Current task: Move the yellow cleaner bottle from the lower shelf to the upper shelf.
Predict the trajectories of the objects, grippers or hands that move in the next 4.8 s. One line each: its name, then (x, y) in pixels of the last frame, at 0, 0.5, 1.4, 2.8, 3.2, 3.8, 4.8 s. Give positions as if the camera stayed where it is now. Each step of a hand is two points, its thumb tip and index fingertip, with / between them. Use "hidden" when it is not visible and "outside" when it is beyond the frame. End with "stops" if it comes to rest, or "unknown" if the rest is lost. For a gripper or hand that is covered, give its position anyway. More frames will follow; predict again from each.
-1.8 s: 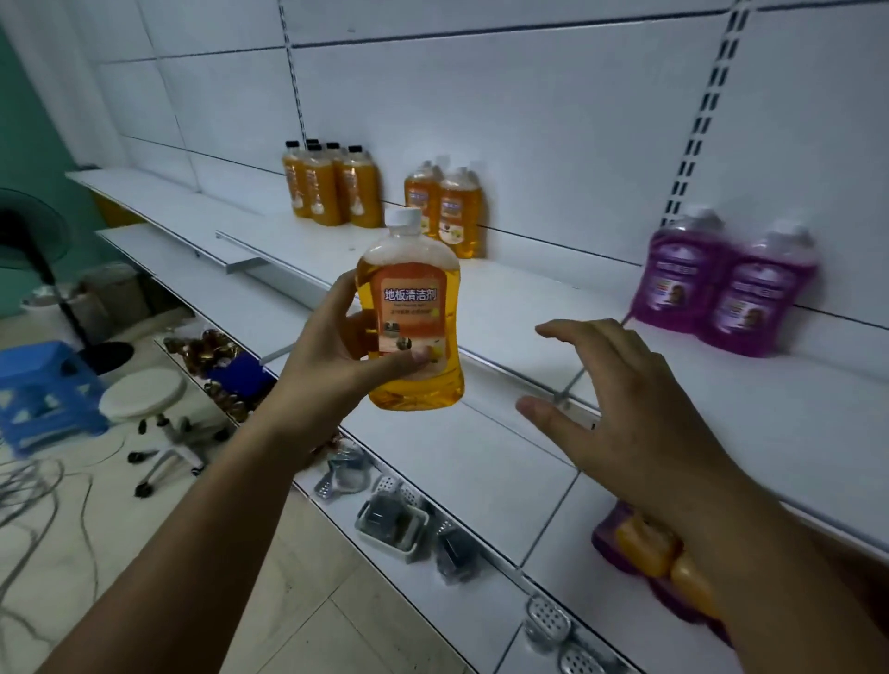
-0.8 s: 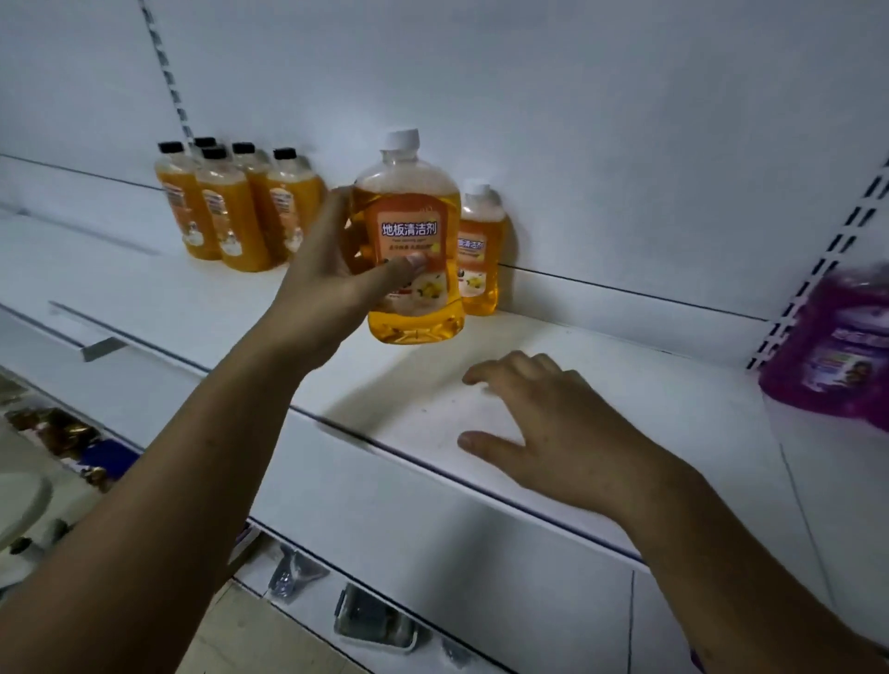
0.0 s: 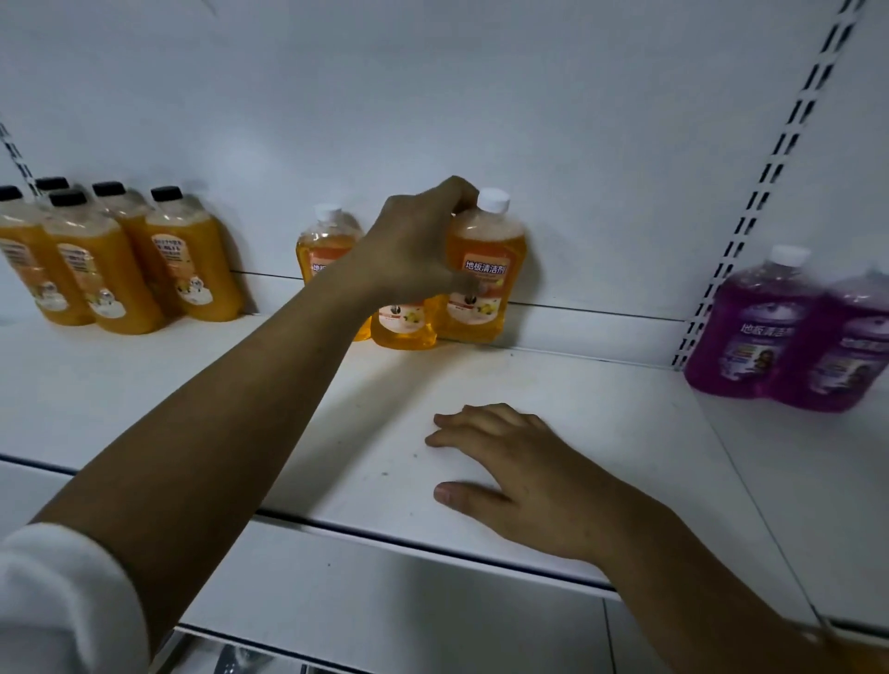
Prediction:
amber cleaner bottle with white cap: (482, 271) (481, 301) stops
yellow cleaner bottle with black cap: hidden hidden hidden (769, 617) (744, 603) (748, 634) outside
yellow cleaner bottle with black cap: hidden hidden hidden (842, 632) (842, 632) outside outside
left hand: (482, 291)/(477, 211) (475, 301)/(464, 210) (484, 492)/(481, 403) outside/(730, 642) (753, 623)/(708, 625) (751, 659)/(724, 651) outside
right hand: (439, 484)/(424, 428) (438, 481)/(423, 428) (552, 495)/(548, 429) outside (848, 666)/outside outside outside

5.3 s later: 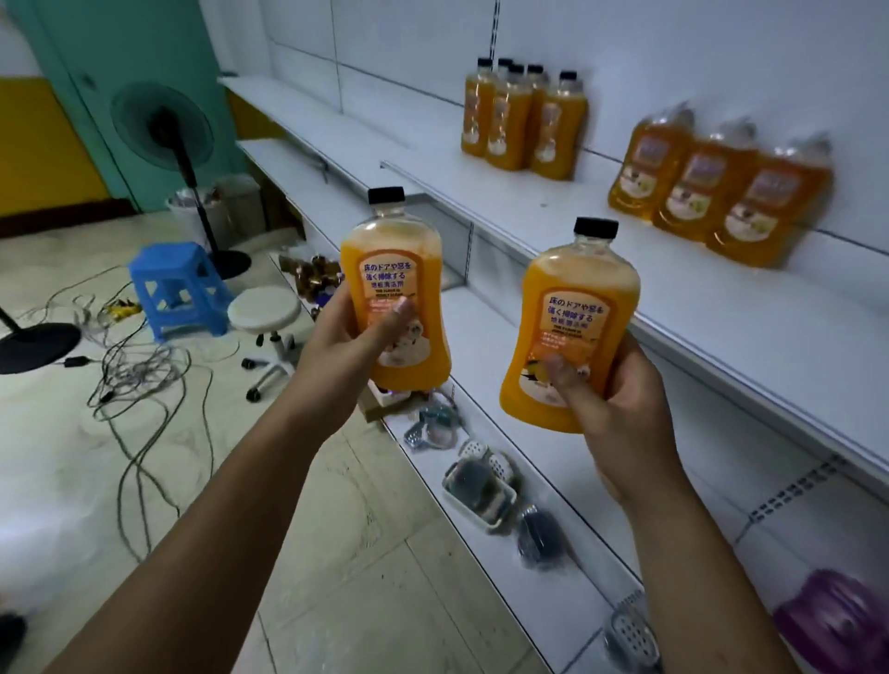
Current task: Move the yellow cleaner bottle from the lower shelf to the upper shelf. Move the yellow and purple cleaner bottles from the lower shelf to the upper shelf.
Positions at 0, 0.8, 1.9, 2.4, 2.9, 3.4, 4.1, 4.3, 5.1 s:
yellow cleaner bottle with black cap: (394, 296) (405, 117) (456, 112) stops
yellow cleaner bottle with black cap: (569, 331) (510, 118) (526, 126) (534, 129) stops
left hand: (401, 308)/(399, 282) (412, 125)/(406, 110) (453, 118)/(460, 84) (456, 117)/(462, 85) (437, 111)/(436, 67) (454, 206)/(497, 173) (624, 615)/(713, 598) outside/(819, 671) outside
right hand: (549, 356)/(561, 328) (490, 132)/(520, 123) (516, 135)/(552, 123) (518, 144)/(560, 124) (498, 127)/(549, 104) (474, 230)/(536, 203) outside outside outside

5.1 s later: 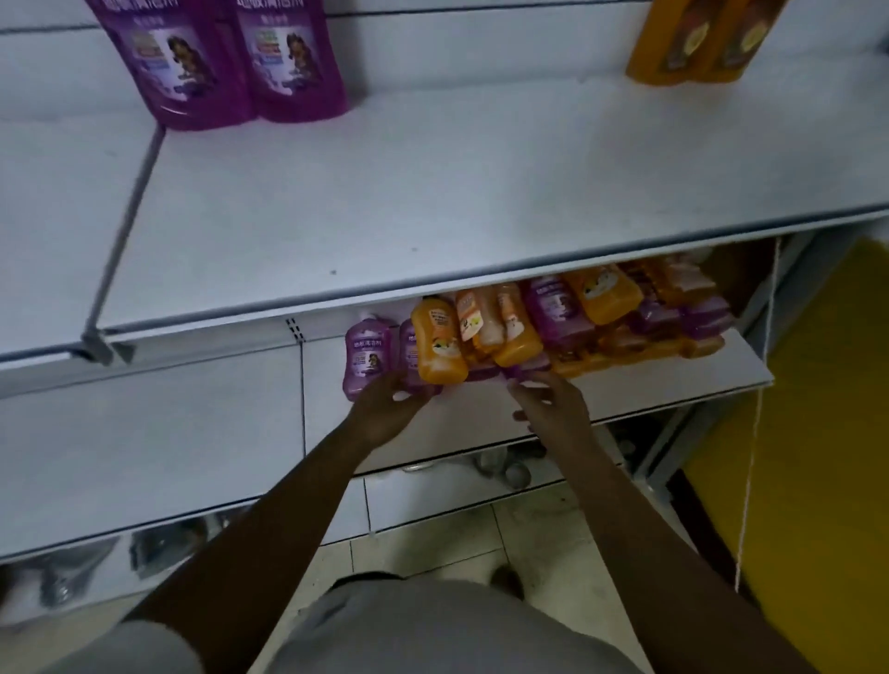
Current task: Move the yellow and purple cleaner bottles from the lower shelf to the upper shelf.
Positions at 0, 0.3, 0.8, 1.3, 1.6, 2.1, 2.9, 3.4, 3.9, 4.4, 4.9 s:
yellow cleaner bottle with black cap: (438, 341) (439, 339) (430, 353) (386, 388) (341, 440) outside hidden hidden hidden outside outside
amber cleaner bottle with white cap: (479, 320) (480, 317) (477, 343) (474, 390) (444, 398) (279, 413) outside outside outside outside outside
left hand: (432, 392)/(426, 379) (450, 358)/(432, 364) (432, 371)/(420, 367) (407, 426)/(393, 399) (389, 468)/(342, 424) (18, 642)/outside unknown
right hand: (509, 382)/(518, 383) (476, 334)/(484, 341) (496, 350)/(499, 351) (498, 418)/(482, 401) (475, 449)/(445, 411) (286, 508)/(252, 390) unknown

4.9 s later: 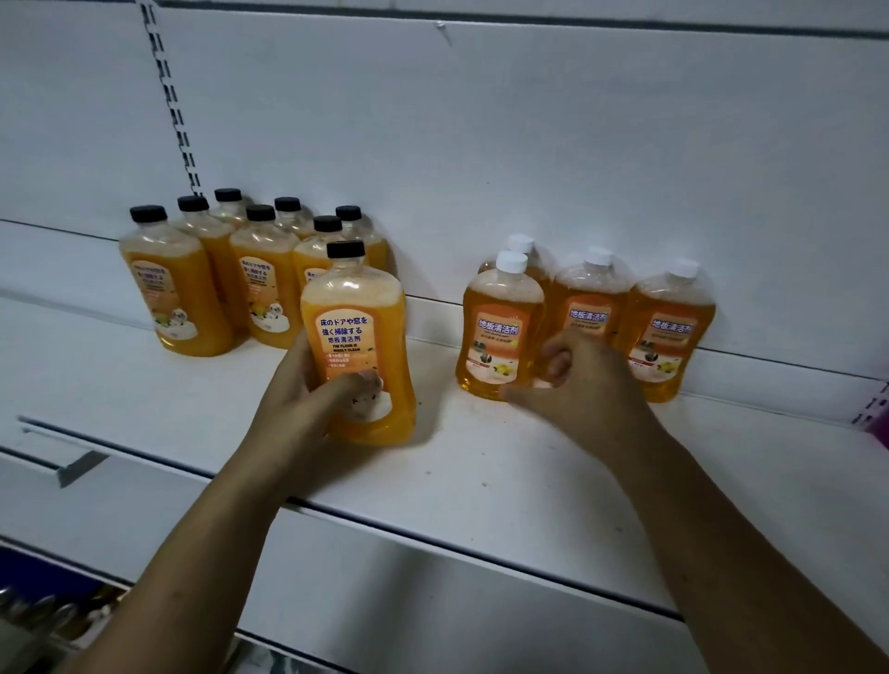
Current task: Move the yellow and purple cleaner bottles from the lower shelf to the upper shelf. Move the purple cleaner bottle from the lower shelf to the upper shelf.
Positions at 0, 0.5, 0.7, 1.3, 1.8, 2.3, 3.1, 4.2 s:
yellow cleaner bottle with black cap: (358, 347) (195, 319) (195, 310) (249, 299) (235, 299) (235, 299) hidden hidden
left hand: (374, 367)/(348, 320) (258, 328)/(185, 268) (252, 322)/(173, 245) (286, 311)/(224, 226) (284, 317)/(214, 232) (237, 460)/(240, 407) outside outside
right hand: (502, 387)/(534, 357) (260, 483)/(272, 403) (230, 463)/(258, 378) (255, 465)/(289, 385) (254, 463)/(288, 385) (280, 469)/(300, 406) outside outside

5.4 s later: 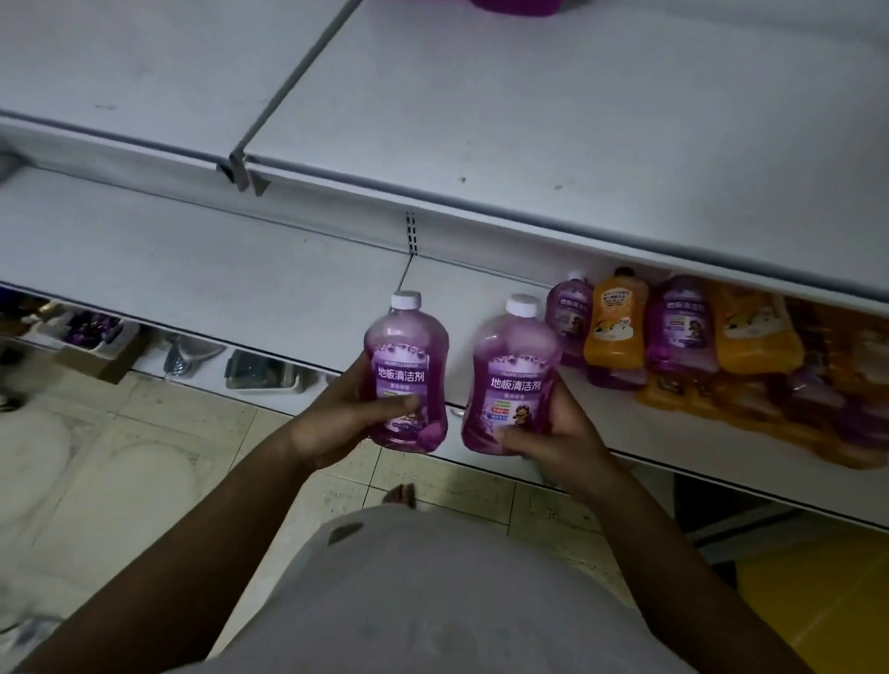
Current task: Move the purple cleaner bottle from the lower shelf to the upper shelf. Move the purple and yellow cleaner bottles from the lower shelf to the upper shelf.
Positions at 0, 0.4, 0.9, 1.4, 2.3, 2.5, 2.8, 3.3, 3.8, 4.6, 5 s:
purple cleaner bottle with white cap: (406, 375) (350, 355) outside outside outside outside stops
purple cleaner bottle with white cap: (511, 378) (609, 350) outside outside outside outside stops
purple cleaner bottle with white cap: (568, 314) (568, 314) (568, 314) (568, 314) (568, 314) (568, 314) (568, 314) (568, 314) (571, 317) (502, 325) (454, 350)
yellow cleaner bottle with black cap: (617, 321) (617, 321) (617, 321) (617, 321) (617, 321) (617, 321) (617, 321) (617, 321) (621, 322) (553, 341) (521, 366)
left hand: (420, 412)/(418, 357) (376, 414)/(360, 312) outside outside outside outside (483, 108)/outside (530, 388)/(521, 348) (569, 340)/(546, 344) (500, 347)/(494, 346) (454, 395)/(453, 354)
right hand: (485, 440)/(507, 365) (575, 415)/(603, 327) unknown

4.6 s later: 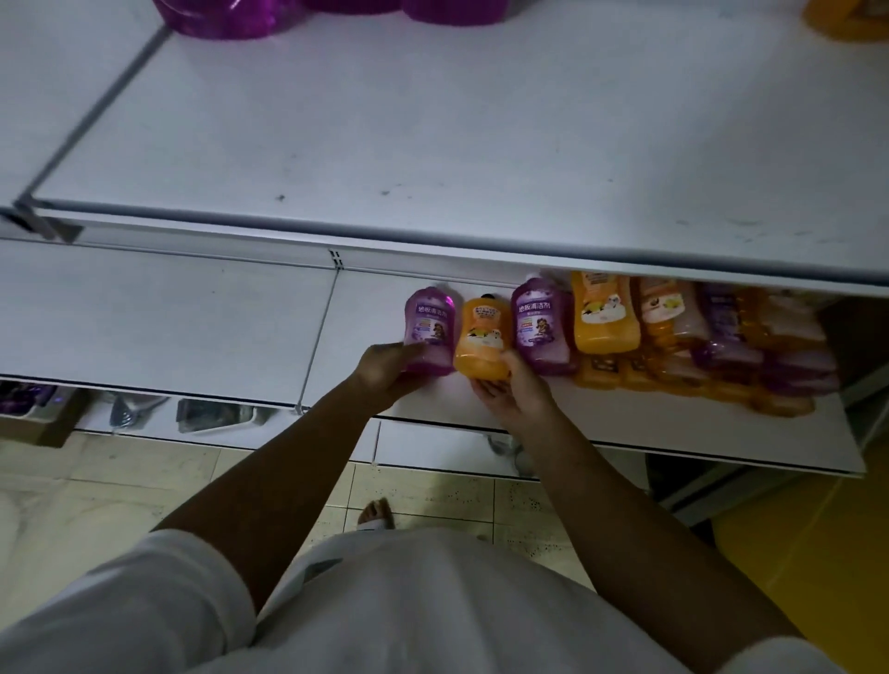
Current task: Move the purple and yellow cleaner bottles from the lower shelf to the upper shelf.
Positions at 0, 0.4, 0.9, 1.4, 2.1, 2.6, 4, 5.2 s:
purple cleaner bottle with white cap: (429, 329) (383, 363) (331, 391) outside outside outside hidden hidden
yellow cleaner bottle with black cap: (483, 338) (450, 369) (455, 389) (523, 226) outside outside hidden outside
left hand: (430, 352)/(427, 352) (387, 410)/(386, 366) (343, 419)/(322, 357) outside outside outside unknown
right hand: (492, 352)/(491, 359) (462, 413)/(450, 388) (436, 436)/(454, 373) (407, 421)/(484, 236) outside outside unknown

